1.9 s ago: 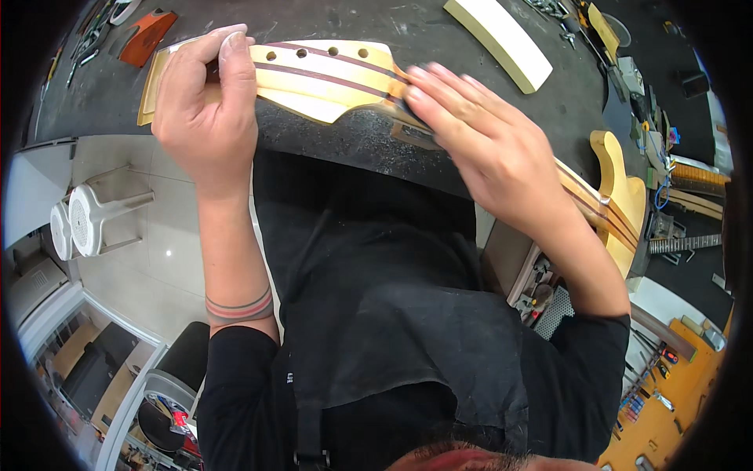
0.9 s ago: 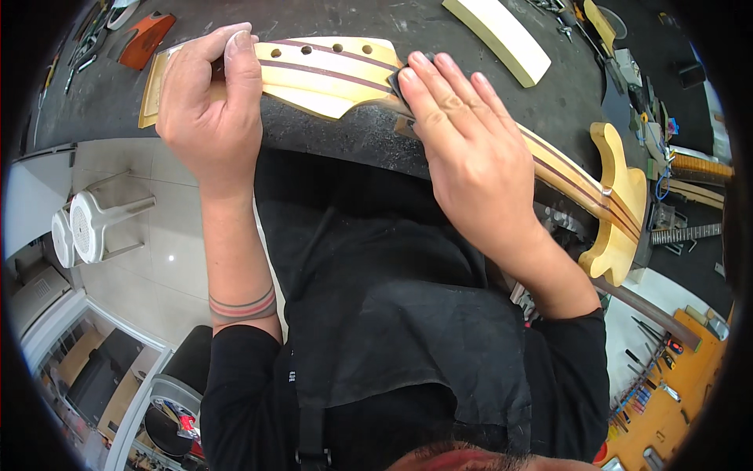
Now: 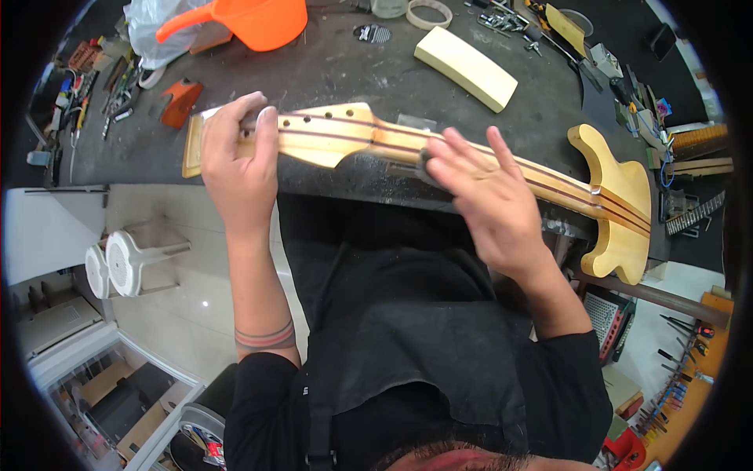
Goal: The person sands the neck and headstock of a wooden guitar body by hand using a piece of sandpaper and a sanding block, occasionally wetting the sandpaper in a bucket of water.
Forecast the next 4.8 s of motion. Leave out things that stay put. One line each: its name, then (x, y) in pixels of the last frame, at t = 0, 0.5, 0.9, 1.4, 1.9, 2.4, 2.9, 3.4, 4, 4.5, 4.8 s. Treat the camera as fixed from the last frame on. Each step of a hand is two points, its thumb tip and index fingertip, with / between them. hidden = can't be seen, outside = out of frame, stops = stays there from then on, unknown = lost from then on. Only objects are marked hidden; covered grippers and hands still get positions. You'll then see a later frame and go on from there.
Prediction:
dark sandpaper on a thin sanding block: (428, 165) (561, 95) (526, 94) (547, 78) (554, 84) (562, 87) (568, 88) (565, 83) (563, 81) (564, 50) (557, 63)
pale yellow sponge block: (467, 68) (470, 76) (550, 54) (471, 141) (241, 110) (270, 130) (338, 117) (345, 119) (129, 163) (119, 203) (121, 180)
left hand: (268, 111)/(259, 100) (441, 83)/(469, 61) (511, 80)/(567, 34) (429, 169)/(489, 147) (202, 155)/(263, 97) (227, 168)/(281, 116) (300, 153)/(353, 105) (322, 161)/(355, 111) (131, 196)/(123, 152) (105, 214)/(105, 196) (99, 189)/(107, 167)
right hand: (458, 197)/(428, 163) (583, 105)/(566, 79) (553, 88)/(533, 58) (567, 92)/(557, 66) (575, 99)/(564, 73) (580, 104)/(574, 80) (585, 103)/(580, 79) (583, 99)/(578, 74) (581, 94)/(573, 70) (582, 63)/(578, 43) (574, 76)/(573, 59)

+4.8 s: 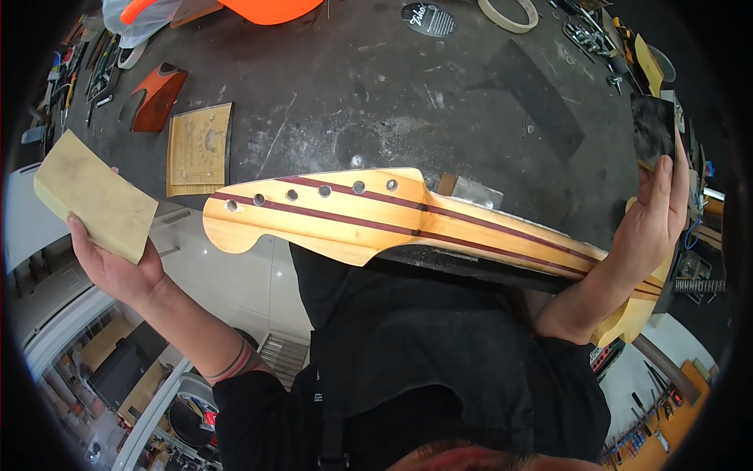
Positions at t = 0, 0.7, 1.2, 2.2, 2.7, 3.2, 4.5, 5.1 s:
dark sandpaper on a thin sanding block: (653, 130) (648, 119) (639, 113) (633, 121) (629, 114) (629, 111) (508, 299) (297, 321)
pale yellow sponge block: (96, 197) (108, 223) (112, 236) (418, 180) (433, 177) (120, 129) (271, 80) (271, 80)
left hand: (72, 220)/(80, 179) (72, 259)/(77, 196) (78, 273)/(78, 213) (394, 245)/(459, 196) (395, 234)/(460, 184) (113, 176)/(96, 119) (473, 343)/(464, 248) (264, 319)/(253, 300)
right hand: (667, 159)/(669, 132) (663, 143)/(662, 114) (655, 135)/(654, 107) (648, 141)/(646, 106) (643, 135)/(642, 97) (642, 140)/(642, 98) (562, 287)/(546, 247) (491, 226)/(487, 226)

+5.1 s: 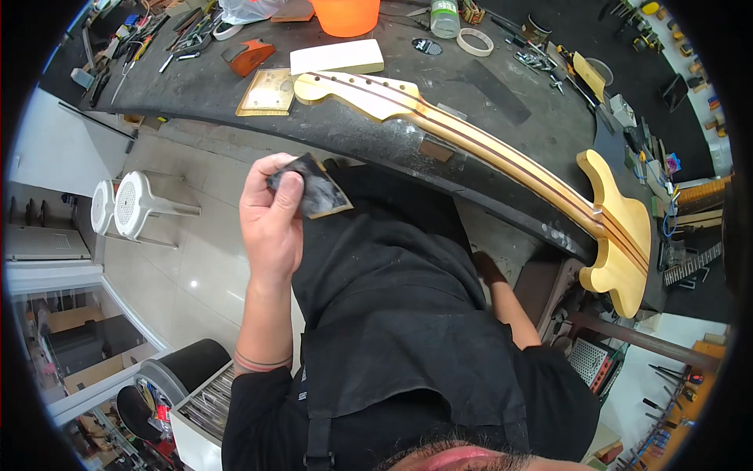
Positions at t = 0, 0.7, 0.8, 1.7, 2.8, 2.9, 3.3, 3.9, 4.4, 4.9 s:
dark sandpaper on a thin sanding block: (313, 187) (322, 79) (336, 101) (425, 161) (425, 150) (427, 148) (429, 148) (430, 143) (419, 145) (437, 144)
left hand: (289, 176)/(288, 158) (315, 90)/(303, 70) (332, 116)/(323, 87) (412, 154)/(393, 145) (404, 143)/(406, 146) (399, 142)/(402, 146) (400, 144)/(405, 145) (405, 144)/(414, 149) (395, 143)/(403, 147) (413, 147)/(418, 151)
right hand: (472, 251)/(469, 253) (461, 219)/(461, 227) (462, 213)/(462, 221) (443, 137)/(456, 133) (430, 135)/(409, 90) (428, 137)/(400, 86) (415, 131)/(382, 91) (418, 127)/(382, 72) (414, 128)/(375, 69) (425, 125)/(392, 69)

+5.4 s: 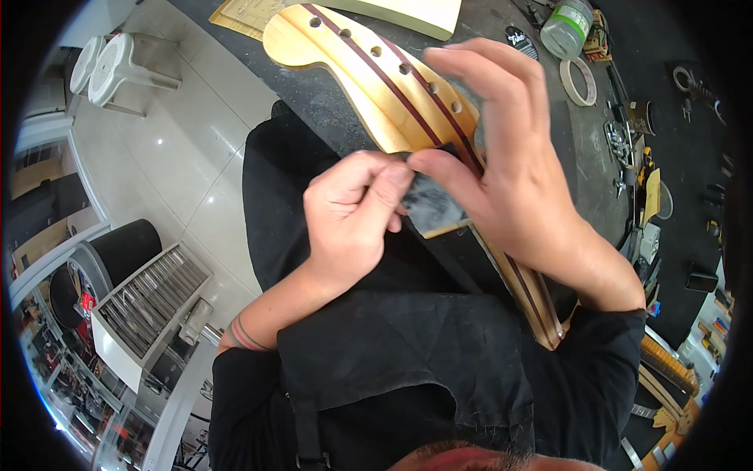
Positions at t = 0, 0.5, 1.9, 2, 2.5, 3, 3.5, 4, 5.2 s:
dark sandpaper on a thin sanding block: (433, 197) (436, 196) (426, 189) (449, 199) (456, 203) (431, 192) (464, 212) (435, 202) (447, 165)
left hand: (398, 167)/(407, 175) (401, 167)/(410, 176) (392, 165)/(405, 174) (420, 171)/(429, 178) (427, 173)/(435, 180) (398, 161)/(409, 172) (442, 191)/(434, 202) (437, 204)/(449, 167) (423, 153)/(443, 150)
right hand: (438, 153)/(436, 53) (438, 157)/(454, 71) (432, 150)/(447, 140) (459, 160)/(479, 153) (457, 160)/(481, 154) (432, 151)/(457, 143) (470, 175)/(489, 161) (476, 200)/(485, 194) (441, 225)/(443, 101)

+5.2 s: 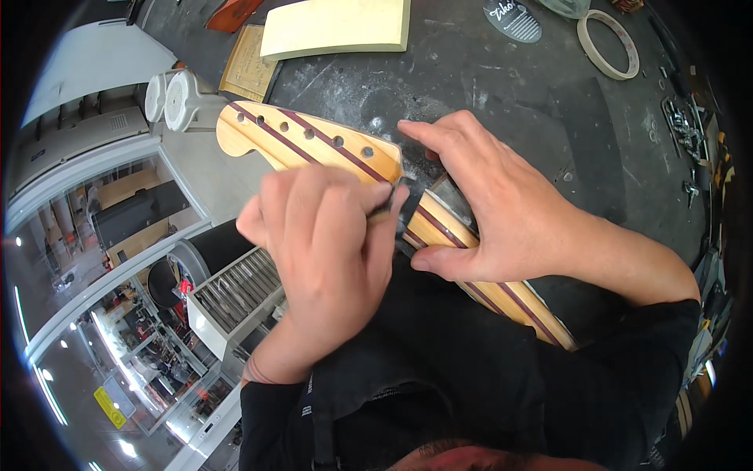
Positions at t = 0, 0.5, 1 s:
dark sandpaper on a thin sanding block: (400, 204) (407, 168) (398, 192)
left hand: (382, 192)/(379, 195) (390, 159)/(383, 161) (384, 173)/(379, 179)
right hand: (431, 253)/(406, 127) (421, 248)/(420, 113) (429, 245)/(416, 100)

